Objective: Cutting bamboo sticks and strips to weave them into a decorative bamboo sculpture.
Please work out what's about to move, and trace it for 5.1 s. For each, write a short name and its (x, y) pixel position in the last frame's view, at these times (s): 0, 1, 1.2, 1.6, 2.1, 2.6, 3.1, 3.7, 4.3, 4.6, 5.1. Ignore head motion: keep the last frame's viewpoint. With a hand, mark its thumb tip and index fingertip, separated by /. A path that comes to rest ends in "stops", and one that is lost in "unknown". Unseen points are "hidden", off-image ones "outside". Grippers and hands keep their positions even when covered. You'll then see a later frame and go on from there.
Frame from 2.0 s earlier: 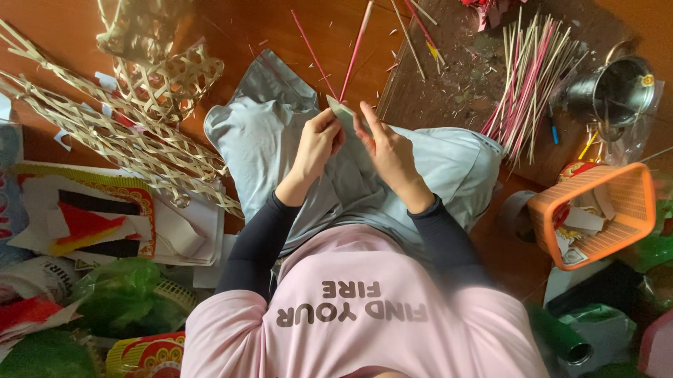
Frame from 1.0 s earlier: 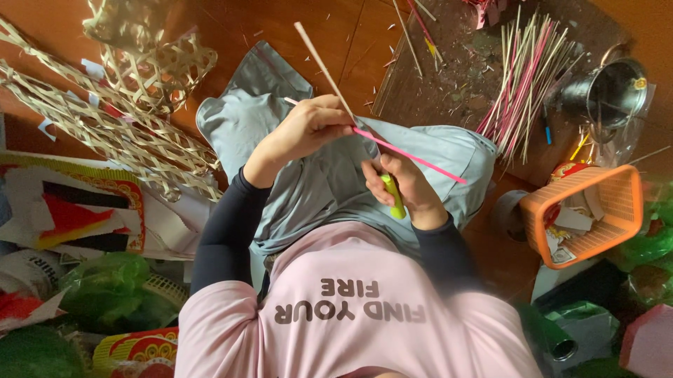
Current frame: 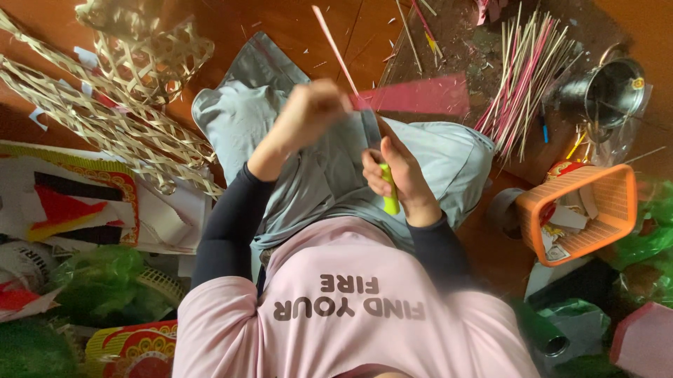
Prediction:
knife with lime-green handle: (381, 158) (388, 112) (389, 106) (364, 137) (387, 118) (382, 118) (384, 121) (385, 121) (391, 117) (383, 116) (377, 114)
pale bamboo stick: (408, 34) outside (368, 13) (305, 69) (342, 81) (361, 83) (367, 85) (375, 83) (380, 90) (374, 90) (372, 92)
left hand: (339, 114)/(340, 109) (306, 82)/(304, 72) (303, 73)/(303, 62) (269, 7)/outside (348, 67)/(351, 58) (359, 96)/(367, 77) (354, 105)/(375, 76) (364, 108)/(378, 75) (369, 105)/(381, 80) (370, 94)/(375, 94) (367, 93)/(374, 93)
right hand: (387, 142)/(364, 122) (408, 68)/(411, 72) (375, 102)/(376, 106) (356, 150)/(358, 149) (404, 109)/(371, 131) (395, 109)/(371, 82) (396, 113)/(376, 83) (395, 113)/(381, 95) (402, 107)/(392, 106) (393, 109)/(378, 89) (385, 112)/(373, 85)

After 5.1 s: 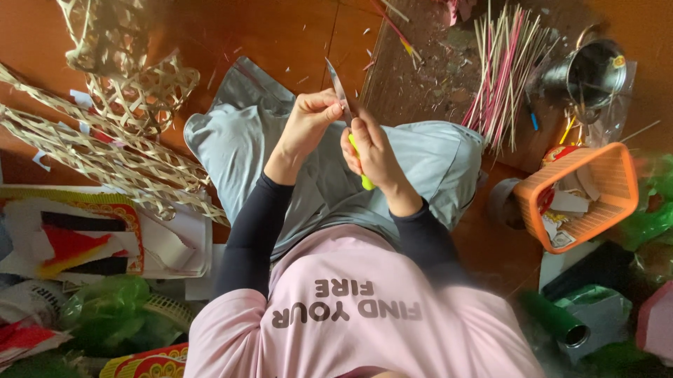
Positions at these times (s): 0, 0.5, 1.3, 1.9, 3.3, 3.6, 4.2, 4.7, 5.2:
knife with lime-green handle: (350, 126) (345, 123) (336, 110) (352, 132) (357, 217) (358, 232) (359, 232) (356, 231) (359, 225)
pale bamboo stick: (343, 106) (337, 104) (333, 101) (350, 114) (333, 209) (331, 219) (324, 220) (331, 217) (342, 215)
left hand: (339, 107)/(346, 107) (331, 108)/(337, 108) (327, 105)/(335, 103) (344, 117)/(347, 118) (353, 218)/(350, 215) (340, 226)/(337, 225) (322, 222)/(321, 224) (323, 222)/(321, 224) (329, 214)/(322, 217)
right hand: (357, 124)/(343, 100) (348, 118)/(336, 93) (337, 117)/(331, 94) (359, 130)/(344, 112) (370, 222)/(357, 247) (373, 230)/(346, 238) (371, 235)/(331, 229) (370, 226)/(342, 204) (376, 221)/(335, 218)

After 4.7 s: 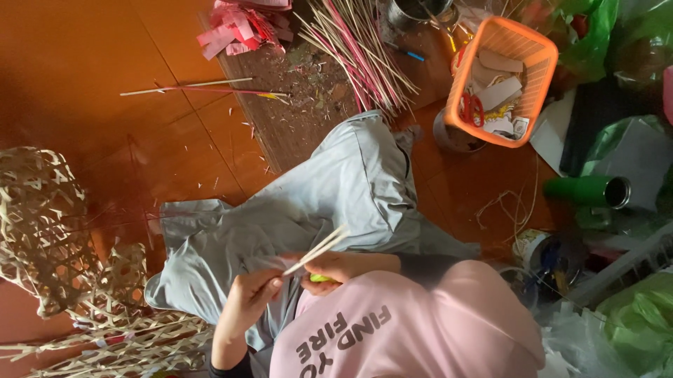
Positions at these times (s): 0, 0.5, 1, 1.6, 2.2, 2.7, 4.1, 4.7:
knife with lime-green handle: (305, 272) (298, 268) (295, 262) (296, 258) (294, 256) (293, 249) (288, 213) hidden
pale bamboo stick: (289, 271) (297, 262) (308, 243) (313, 234) (322, 200) (329, 179) (154, 191) (384, 62)
left hand: (284, 281)/(287, 282) (284, 271)/(283, 277) (284, 265)/(283, 278) (278, 266)/(285, 267) (279, 251)/(277, 269) (270, 246)/(274, 255) (225, 209)/(225, 206) (185, 241)/(185, 237)
right hand: (311, 260)/(279, 260) (306, 256)/(277, 277) (306, 253)/(292, 284) (304, 249)/(279, 273) (295, 238)/(298, 277) (295, 234)/(299, 269) (277, 219)/(268, 224) (403, 99)/(403, 106)

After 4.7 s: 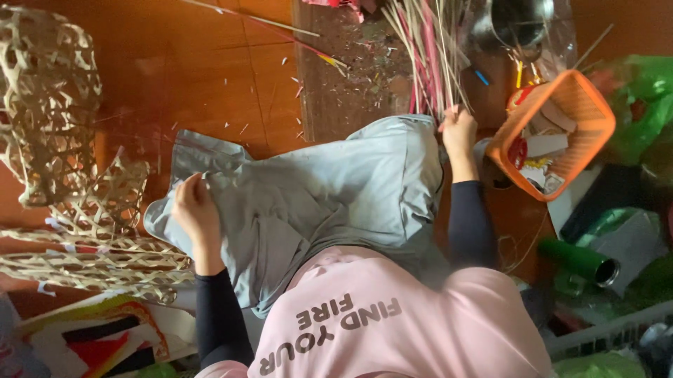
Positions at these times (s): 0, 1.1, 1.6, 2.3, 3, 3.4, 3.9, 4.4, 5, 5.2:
knife with lime-green handle: hidden (317, 108) (311, 152) (286, 175) (285, 174) (283, 174) (286, 169) (305, 148) (292, 160) (303, 169)
pale bamboo stick: (250, 17) (188, 46) (190, 171) (232, 184) (237, 180) (237, 179) (243, 175) (236, 171) (227, 178) (234, 191)
left hand: (198, 180)/(198, 176) (207, 168)/(203, 161) (200, 147)/(197, 138) (263, 168)/(256, 155) (271, 167)/(263, 154) (271, 168)/(262, 156) (280, 169)/(268, 153) (274, 170)/(245, 145) (245, 160)/(221, 138) (280, 162)/(281, 153)
right hand: (452, 107)/(448, 114) (303, 106)/(310, 110) (303, 159)/(296, 149) (294, 172)/(271, 162) (287, 174)/(270, 158) (287, 170)/(273, 164) (291, 164)/(285, 164) (312, 155)/(299, 116) (301, 157)/(279, 133) (313, 164)/(284, 153)

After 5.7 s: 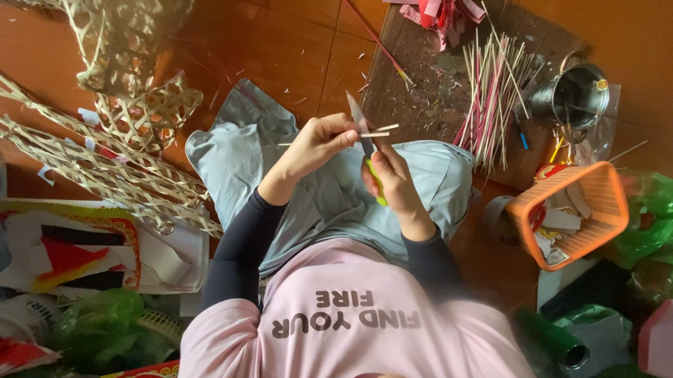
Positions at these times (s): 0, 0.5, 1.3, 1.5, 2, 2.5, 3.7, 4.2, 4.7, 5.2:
knife with lime-green handle: (368, 150) (362, 156) (382, 152) (365, 157) (358, 165) (352, 158) (333, 180) (350, 158) (354, 163) (500, 139)
pale bamboo stick: (342, 136) (351, 144) (378, 144) (382, 146) (403, 148) (422, 124) (384, 91) (249, 72) (308, 83) (509, 107)
left hand: (357, 135)/(354, 138) (341, 137)/(342, 149) (351, 153)/(353, 153) (355, 152)/(349, 151) (350, 160)/(346, 160) (343, 156)/(336, 161) (339, 146)/(335, 123) (297, 108)/(301, 99) (327, 115)/(333, 114) (250, 115)/(248, 103)
right hand: (376, 151)/(361, 127) (375, 152)/(360, 151) (398, 151)/(370, 144) (381, 156)/(355, 153) (374, 163)/(348, 164) (370, 156)/(343, 160) (326, 156)/(323, 169) (343, 156)/(330, 153) (345, 172)/(337, 175) (495, 147)/(498, 155)

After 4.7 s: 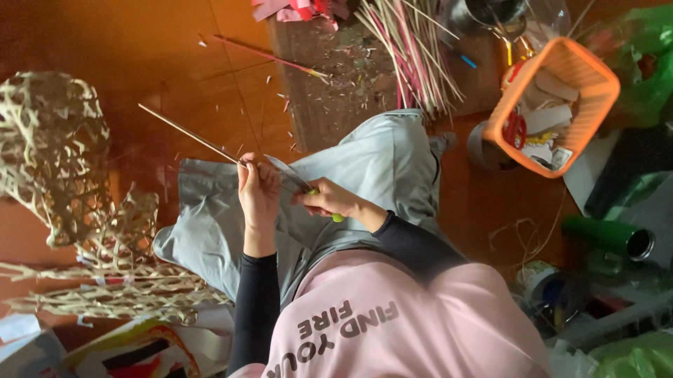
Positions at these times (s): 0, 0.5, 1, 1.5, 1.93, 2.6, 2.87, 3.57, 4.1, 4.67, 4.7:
knife with lime-green handle: (301, 186) (423, 79) (322, 77) (312, 120) (310, 110) (274, 172) (276, 171) (273, 170) stops
pale bamboo stick: (216, 148) (412, 48) hidden hidden hidden hidden hidden hidden hidden hidden hidden
red bamboo stick: (270, 57) (270, 57) (271, 59) (241, 105) (294, 134) (281, 146) (283, 146) (285, 142) stops
left hand: (249, 163)/(253, 159) (194, 200)/(186, 190) (209, 203)/(205, 198) (226, 180)/(220, 166) (272, 152)/(267, 145) (256, 164)/(249, 161) (259, 165)/(251, 161) (257, 164)/(249, 163) (256, 164)/(248, 159) (259, 174)/(253, 164) (261, 177)/(254, 164)
right hand: (298, 199)/(294, 204) (423, 90)/(431, 94) (325, 83)/(332, 80) (300, 122)/(307, 120) (289, 138)/(290, 127) (276, 162)/(269, 173) (277, 161)/(273, 173) (275, 162)/(258, 161) (274, 165)/(258, 160) (269, 167)/(259, 167) (270, 165)/(260, 167)

